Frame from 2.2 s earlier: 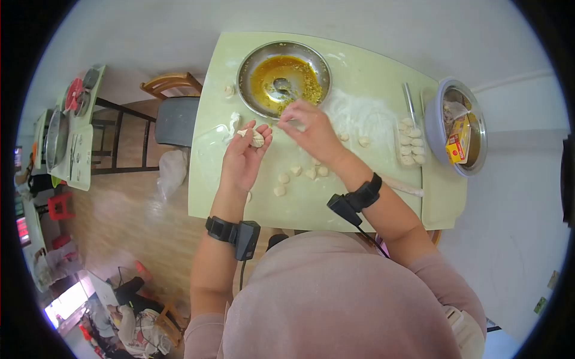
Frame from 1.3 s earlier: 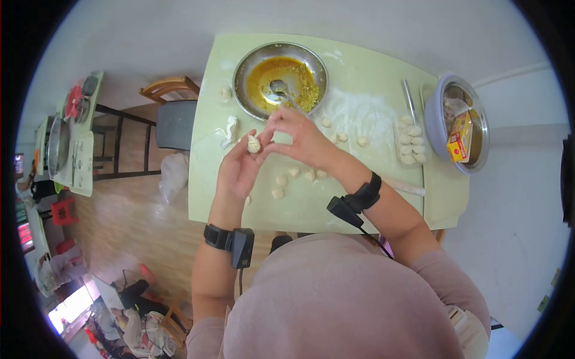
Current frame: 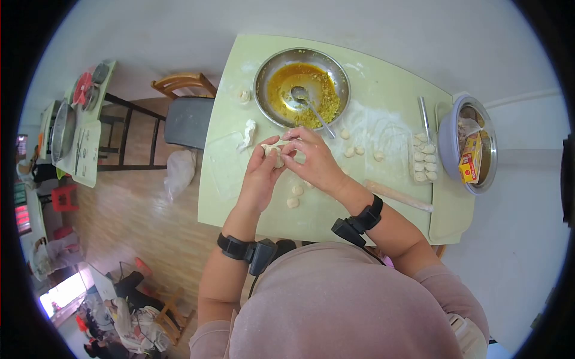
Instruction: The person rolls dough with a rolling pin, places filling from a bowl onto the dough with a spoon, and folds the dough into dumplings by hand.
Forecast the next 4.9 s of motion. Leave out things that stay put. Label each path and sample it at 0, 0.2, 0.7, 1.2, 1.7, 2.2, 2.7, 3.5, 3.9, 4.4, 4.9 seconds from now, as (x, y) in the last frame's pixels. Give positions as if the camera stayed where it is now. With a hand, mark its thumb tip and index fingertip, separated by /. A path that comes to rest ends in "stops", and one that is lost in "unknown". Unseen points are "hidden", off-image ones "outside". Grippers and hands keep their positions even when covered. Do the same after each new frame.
pleated dumpling: (274, 154) (272, 155) (268, 162) (259, 165) (257, 175) (246, 171) (255, 173) (245, 171) (245, 177) (245, 183) (269, 183)
left hand: (273, 150)/(279, 138) (271, 151)/(275, 140) (264, 159)/(272, 145) (264, 163)/(264, 154) (252, 170)/(261, 167) (256, 169)/(255, 162) (251, 169)/(259, 165) (233, 160)/(254, 157) (229, 162)/(254, 161) (241, 180)/(253, 169) (260, 177)/(273, 167)
right hand: (285, 157)/(288, 155) (284, 159)/(286, 155) (280, 151)/(271, 143) (271, 157)/(267, 153) (269, 172)/(266, 167) (262, 167)/(262, 163) (266, 171)/(264, 166) (259, 169)/(255, 162) (256, 170)/(252, 165) (251, 177)/(250, 171) (277, 175)/(276, 173)

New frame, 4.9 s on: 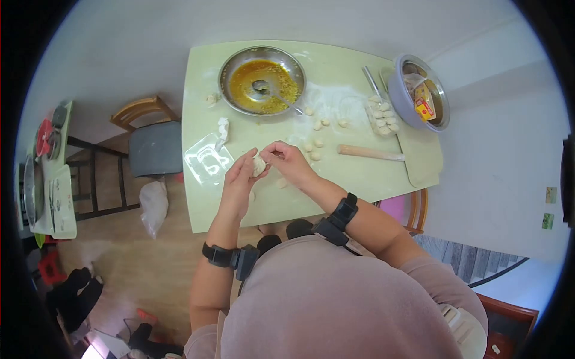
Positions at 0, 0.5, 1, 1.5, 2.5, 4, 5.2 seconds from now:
pleated dumpling: (258, 165) (296, 147) (364, 126) (381, 124) (335, 94) (331, 100) (327, 103)
left hand: (250, 159)/(257, 150) (283, 140)/(293, 139) (361, 126)/(356, 122) (381, 131)/(375, 121) (334, 98)/(328, 92) (287, 174)/(284, 169) (294, 177)/(292, 173)
right hand: (263, 156)/(260, 157) (295, 149)/(299, 144) (358, 133)/(356, 127) (390, 125)/(382, 124) (391, 147)/(385, 148) (331, 105)/(331, 97) (325, 110)/(326, 100)

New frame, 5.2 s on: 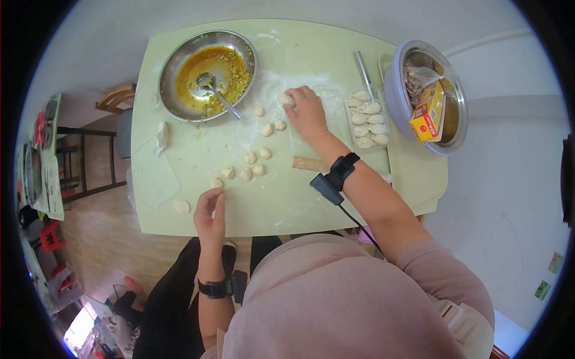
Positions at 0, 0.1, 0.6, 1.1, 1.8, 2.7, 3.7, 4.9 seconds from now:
pleated dumpling: (287, 100) (281, 106) (283, 104) (317, 124) (359, 101) (359, 104) stops
small dough piece: (265, 153) (265, 153) (265, 153) hidden hidden hidden hidden (282, 173)
left hand: (221, 198)/(221, 191) (223, 197)/(222, 190) (245, 169)/(245, 162) (312, 125)/(310, 118) (361, 106)/(362, 95) (356, 109)/(360, 99) (350, 107)/(359, 100) (221, 199)/(223, 191)
right hand: (285, 108)/(287, 95) (279, 115)/(281, 100) (284, 109)/(285, 104) (315, 135)/(322, 115) (382, 169)/(381, 161) (382, 174)/(380, 168) (380, 171)/(377, 165) (282, 183)/(278, 172)

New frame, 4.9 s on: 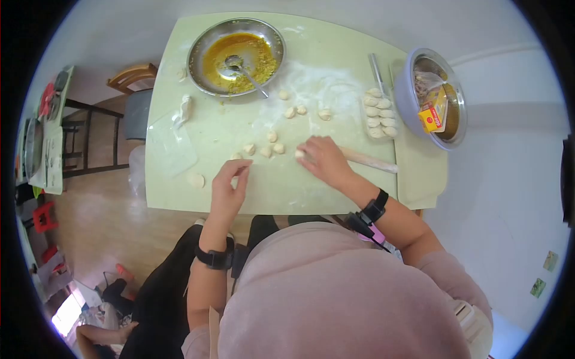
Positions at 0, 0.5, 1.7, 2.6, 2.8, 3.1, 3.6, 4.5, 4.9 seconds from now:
wooden rolling pin: (358, 157) (354, 156) (374, 165) (374, 165) (374, 165) (370, 159) (349, 175) (345, 163) (344, 160)
small dough piece: (300, 153) (310, 163) (248, 195) (265, 187) (277, 178) (320, 161) (318, 160) stops
left hand: (244, 170)/(247, 162) (309, 170)/(311, 162) (247, 192)/(247, 190) (264, 183)/(263, 182) (277, 176)/(275, 173) (317, 165)/(317, 157) (288, 190)/(287, 182) (275, 189)/(275, 183) (311, 179)/(307, 171)
right hand: (302, 161)/(299, 150) (351, 164)/(352, 148) (307, 93)/(308, 79) (308, 146)/(307, 126) (330, 192)/(326, 173) (367, 170)/(372, 152) (332, 176)/(331, 159) (328, 161)/(334, 136) (337, 166)/(340, 152)

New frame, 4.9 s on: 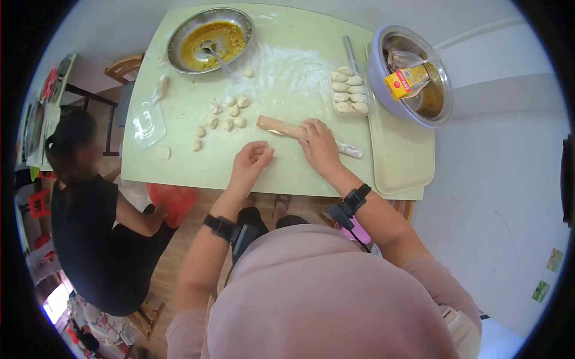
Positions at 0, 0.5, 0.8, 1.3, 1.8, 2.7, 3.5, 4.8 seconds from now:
wooden rolling pin: (311, 137) (322, 135) (335, 143) (313, 148) (311, 149) (309, 139) (320, 145) (320, 136)
small dough piece: (276, 131) (278, 126) (285, 132) (280, 140) (280, 140) (280, 140) hidden (267, 142)
left hand: (270, 152)/(267, 145) (277, 131)/(264, 127) (279, 132)/(274, 121) (244, 157)/(243, 150) (235, 171)/(236, 165) (240, 163)/(241, 158) (284, 138)/(289, 138) (258, 160)/(263, 147)
right hand: (302, 143)/(303, 127) (317, 139)/(323, 127) (328, 145)/(333, 134) (302, 155)/(302, 135) (298, 156)/(299, 134) (304, 148)/(302, 130) (319, 152)/(321, 138) (318, 144)/(318, 128)

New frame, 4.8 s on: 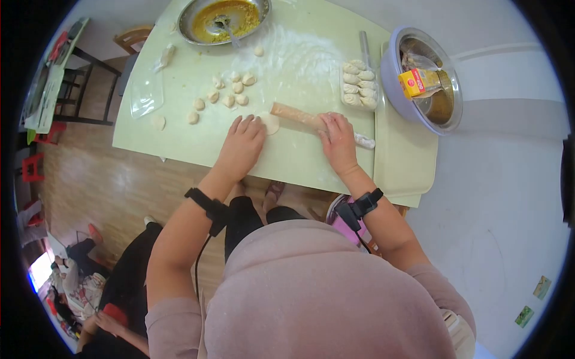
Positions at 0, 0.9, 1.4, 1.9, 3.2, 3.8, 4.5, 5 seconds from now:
wooden rolling pin: (323, 126) (307, 136) (309, 123) (303, 142) (304, 142) (306, 144) (308, 134) (308, 125)
small dough piece: (268, 124) (257, 124) (255, 129) (250, 139) (250, 139) (250, 139) (251, 152) (250, 142)
left hand: (255, 141)/(263, 129) (252, 153)/(253, 138) (249, 146)/(250, 121) (251, 160)/(245, 133) (247, 157)/(251, 139) (240, 164)/(249, 140) (256, 165)/(252, 142) (257, 163)/(256, 141)
right hand: (320, 133)/(323, 117) (293, 145)/(295, 122) (291, 129)/(293, 103) (292, 160)/(293, 134) (290, 168)/(289, 141) (293, 161)/(292, 136) (294, 136)/(293, 114) (300, 124)/(299, 110)

